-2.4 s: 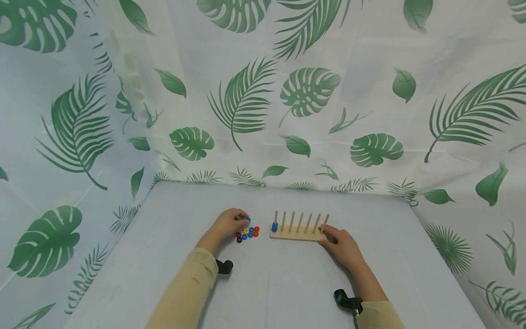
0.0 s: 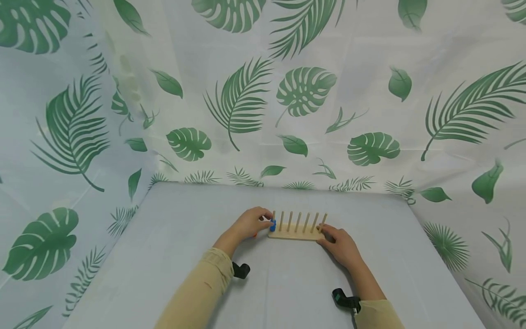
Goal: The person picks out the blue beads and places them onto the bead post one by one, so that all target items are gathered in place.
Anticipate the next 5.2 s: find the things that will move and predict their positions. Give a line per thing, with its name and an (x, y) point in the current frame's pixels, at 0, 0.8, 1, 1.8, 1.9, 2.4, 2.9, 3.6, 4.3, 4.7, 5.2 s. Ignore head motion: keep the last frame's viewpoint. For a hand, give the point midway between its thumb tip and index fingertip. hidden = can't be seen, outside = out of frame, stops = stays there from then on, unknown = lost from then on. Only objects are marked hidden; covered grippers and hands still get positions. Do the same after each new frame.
blue bead: (242, 237) (242, 237) (242, 237) (242, 237) (242, 237) (243, 237) (243, 236) (244, 235) (256, 223) (264, 210) (272, 207)
left hand: (282, 221) (264, 226) (255, 238) (249, 240) (249, 239) (252, 237) (252, 236) (252, 237) (264, 224) (272, 211) (280, 209)

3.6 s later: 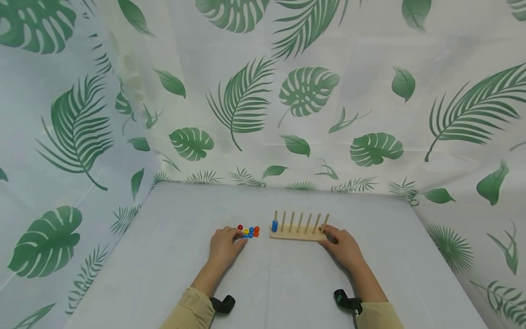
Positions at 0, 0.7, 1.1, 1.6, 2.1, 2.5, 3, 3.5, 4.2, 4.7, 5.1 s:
blue bead: (246, 235) (258, 223) (266, 210) (274, 207) (276, 213) (276, 218) stops
left hand: (254, 237) (266, 224) (274, 211) (282, 209) (284, 214) (284, 218) (284, 221) (272, 224) (259, 236) (259, 239) (259, 240)

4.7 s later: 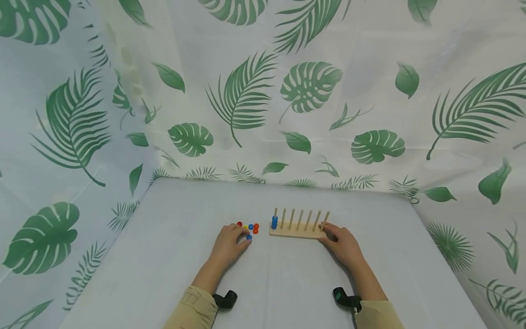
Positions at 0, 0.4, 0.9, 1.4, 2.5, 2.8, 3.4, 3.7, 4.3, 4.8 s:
blue bead: (249, 237) (249, 238) (249, 235) (255, 226) (272, 206) (275, 207) (276, 210) (276, 213) stops
left hand: (259, 236) (259, 238) (260, 235) (266, 227) (283, 206) (285, 206) (286, 210) (285, 212) (265, 223) (259, 230)

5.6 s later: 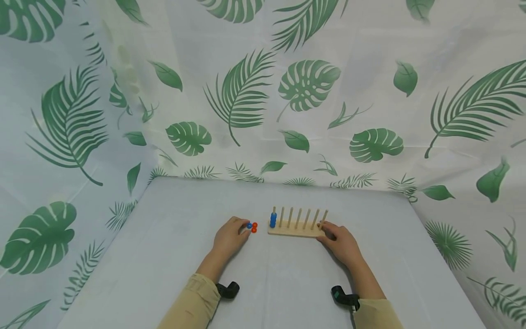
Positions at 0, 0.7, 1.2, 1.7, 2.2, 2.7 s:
blue bead: (249, 226) (248, 227) (249, 224) (255, 211) (270, 204) (274, 207)
left hand: (259, 227) (259, 228) (259, 223) (266, 211) (280, 205) (285, 207)

